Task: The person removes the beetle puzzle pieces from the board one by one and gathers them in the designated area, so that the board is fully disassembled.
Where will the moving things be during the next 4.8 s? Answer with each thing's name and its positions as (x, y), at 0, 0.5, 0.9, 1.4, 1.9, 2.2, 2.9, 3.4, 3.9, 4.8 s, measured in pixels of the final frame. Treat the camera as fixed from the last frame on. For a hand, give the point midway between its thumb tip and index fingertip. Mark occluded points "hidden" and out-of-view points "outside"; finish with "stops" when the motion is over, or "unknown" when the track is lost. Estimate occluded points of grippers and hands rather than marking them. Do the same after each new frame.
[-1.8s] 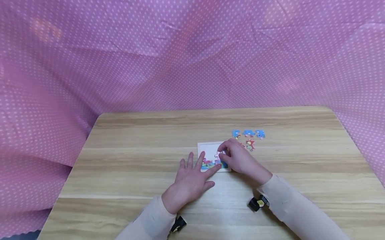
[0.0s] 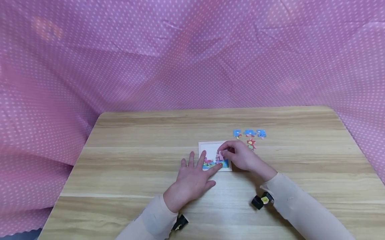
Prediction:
pink puzzle piece: (220, 157) (220, 159) (222, 158) (224, 158) (226, 156) (229, 157) (239, 154) (246, 151) (256, 149) (262, 146)
right hand: (217, 153) (217, 154) (219, 154) (221, 153) (225, 152) (227, 152) (236, 151) (244, 148) (254, 146) (260, 143)

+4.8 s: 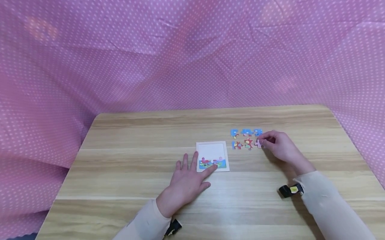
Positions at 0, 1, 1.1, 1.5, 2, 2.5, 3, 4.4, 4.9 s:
right hand: (256, 141) (254, 143) (254, 143) (254, 142) (254, 141) (241, 146) (225, 150) (202, 158) (201, 160)

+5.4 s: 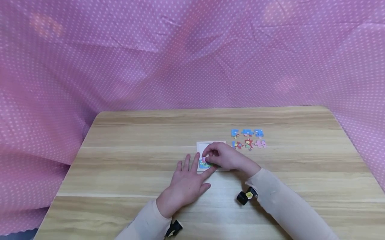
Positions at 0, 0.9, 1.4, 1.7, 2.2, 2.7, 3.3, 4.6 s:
blue, green and red corner puzzle piece: (204, 163) (204, 163) (206, 162) (207, 160) (207, 158) (214, 158) (220, 158) (236, 158)
right hand: (202, 159) (201, 159) (204, 155) (205, 152) (205, 151) (211, 150) (217, 151) (232, 153)

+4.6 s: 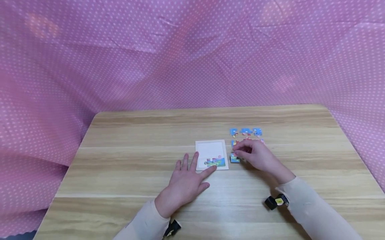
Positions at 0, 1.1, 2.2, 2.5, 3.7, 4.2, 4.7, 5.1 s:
right hand: (231, 152) (234, 151) (233, 152) (232, 153) (222, 155) (213, 155) (211, 153) (208, 152)

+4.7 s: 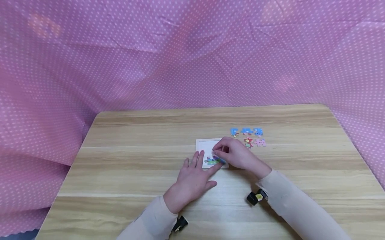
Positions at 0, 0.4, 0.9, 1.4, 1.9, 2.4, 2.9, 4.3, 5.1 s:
green edge puzzle piece: (212, 161) (212, 161) (212, 161) (212, 161) (210, 158) (210, 158) (209, 156) (223, 152) (237, 149)
right hand: (211, 152) (208, 151) (207, 153) (207, 154) (207, 153) (206, 154) (207, 152) (222, 147) (233, 146)

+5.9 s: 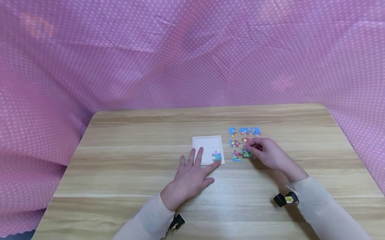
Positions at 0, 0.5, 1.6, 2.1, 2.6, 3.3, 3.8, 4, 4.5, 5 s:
right hand: (243, 149) (244, 151) (243, 151) (244, 151) (242, 150) (229, 150) (219, 151) (216, 152) stops

